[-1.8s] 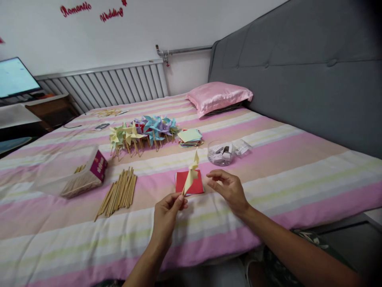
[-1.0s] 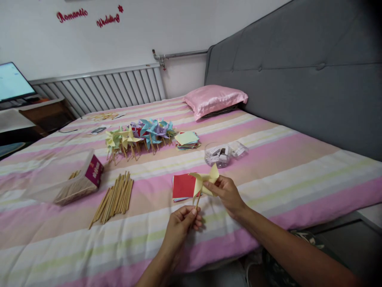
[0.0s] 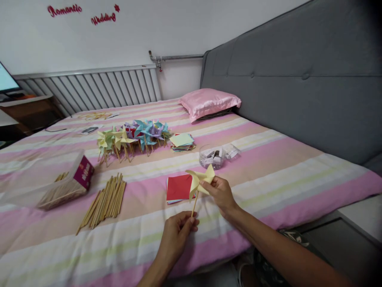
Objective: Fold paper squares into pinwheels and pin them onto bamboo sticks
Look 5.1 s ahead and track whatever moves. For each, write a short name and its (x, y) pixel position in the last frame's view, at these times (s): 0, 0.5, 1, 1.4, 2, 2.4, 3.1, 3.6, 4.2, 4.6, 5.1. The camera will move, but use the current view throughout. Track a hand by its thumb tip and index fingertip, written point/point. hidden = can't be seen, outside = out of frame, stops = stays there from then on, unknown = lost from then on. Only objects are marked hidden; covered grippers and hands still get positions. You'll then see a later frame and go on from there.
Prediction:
yellow paper pinwheel on a bamboo stick: (200, 181) (195, 179) (197, 181) (208, 191) (210, 193) (216, 197) (215, 196) (195, 177) stops
left hand: (197, 216)/(199, 216) (195, 214)/(196, 217) (196, 215)/(196, 217) (205, 224)/(206, 229) (205, 225)/(206, 231) (200, 224)/(203, 230) (198, 222)/(202, 228) (192, 211)/(195, 211) (192, 212)/(195, 211) (193, 212)/(195, 211) (195, 213)/(198, 214)
right hand: (200, 181)/(201, 181) (209, 172)/(199, 177) (212, 172)/(216, 161) (208, 176)/(204, 174) (203, 177)/(205, 178) (221, 171)/(210, 175) (220, 165)/(212, 166) (200, 182)/(199, 178) (201, 183)/(202, 177) (202, 182)/(204, 175) (205, 178)/(207, 173)

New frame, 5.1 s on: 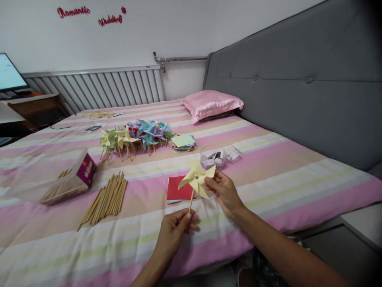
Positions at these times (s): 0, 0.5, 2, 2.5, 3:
yellow paper pinwheel on a bamboo stick: (196, 179) (203, 181) (132, 136) (136, 136) (137, 137)
left hand: (194, 212)/(197, 214) (198, 217)/(202, 219) (141, 155)/(141, 153) stops
right hand: (205, 178)/(207, 173) (203, 181)/(205, 183) (199, 188)/(200, 192) stops

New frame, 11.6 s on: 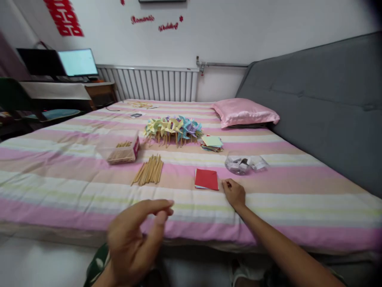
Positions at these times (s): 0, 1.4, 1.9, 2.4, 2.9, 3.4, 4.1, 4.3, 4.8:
red paper square: (207, 179) (207, 179) (211, 176) (203, 189) (197, 189) (201, 192) (203, 198) stops
left hand: (162, 216)/(172, 206) (200, 191)/(201, 185) (199, 187)/(199, 184) (187, 174)/(205, 183) (194, 181)/(194, 178) (197, 183)/(199, 181) (201, 188)/(205, 190) (203, 190)/(206, 190) (205, 191)/(208, 193)
right hand: (225, 182)/(223, 185) (217, 184)/(215, 180) (223, 178)/(220, 177) (222, 188)/(218, 185) (217, 188)/(215, 184) (211, 196)/(205, 195) (209, 195)/(210, 200) stops

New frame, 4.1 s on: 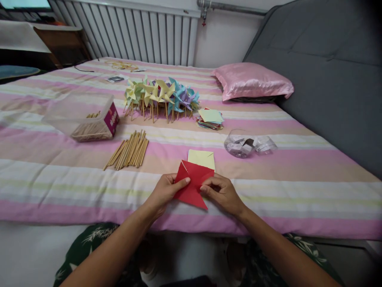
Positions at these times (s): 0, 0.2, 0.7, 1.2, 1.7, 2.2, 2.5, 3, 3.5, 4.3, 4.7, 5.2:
red paper square: (193, 184) (195, 184) (196, 184) (197, 185) (194, 181) (196, 182) (198, 186) (199, 186) (198, 189) (197, 189) (186, 178) (189, 182)
left hand: (192, 179)/(196, 180) (193, 182)/(198, 181) (196, 183)/(200, 184) (199, 187)/(200, 186) (195, 181)/(196, 178) (197, 184)/(197, 182) (199, 186)/(199, 184) (199, 185)/(200, 184) (200, 187)/(199, 184) (198, 185)/(196, 180) (184, 174)/(185, 170) (190, 179)/(190, 176)
right hand: (201, 187)/(202, 192) (201, 185)/(203, 190) (200, 186)/(203, 192) (200, 186)/(204, 192) (199, 189)/(208, 166) (200, 186)/(199, 183) (202, 184)/(201, 183) (205, 183)/(202, 181) (202, 185)/(199, 183) (213, 173)/(212, 171) (203, 200)/(193, 189) (196, 195)/(194, 193)

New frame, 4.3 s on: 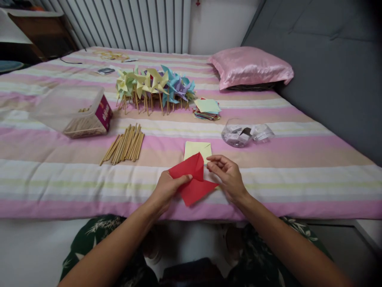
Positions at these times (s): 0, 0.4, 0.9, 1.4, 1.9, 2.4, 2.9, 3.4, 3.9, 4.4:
red paper square: (193, 179) (181, 169) (185, 173) (188, 172) (190, 171) (186, 170) (192, 172) (197, 180) (197, 183) (177, 168)
left hand: (193, 175)/(192, 171) (180, 165)/(180, 162) (185, 170)/(186, 167) (188, 170)/(188, 166) (190, 171)/(189, 169) (186, 168)/(185, 165) (192, 174)/(191, 170) (194, 173)/(195, 177) (198, 180)/(198, 178) (177, 163)/(177, 163)
right hand: (209, 163)/(208, 161) (199, 190)/(189, 180) (192, 185)/(190, 184) (196, 175)/(197, 179) (195, 175)/(197, 179) (194, 177)/(209, 156) (195, 172)/(195, 175) (200, 175)/(207, 179) (197, 178)/(200, 181) (190, 189)/(183, 177)

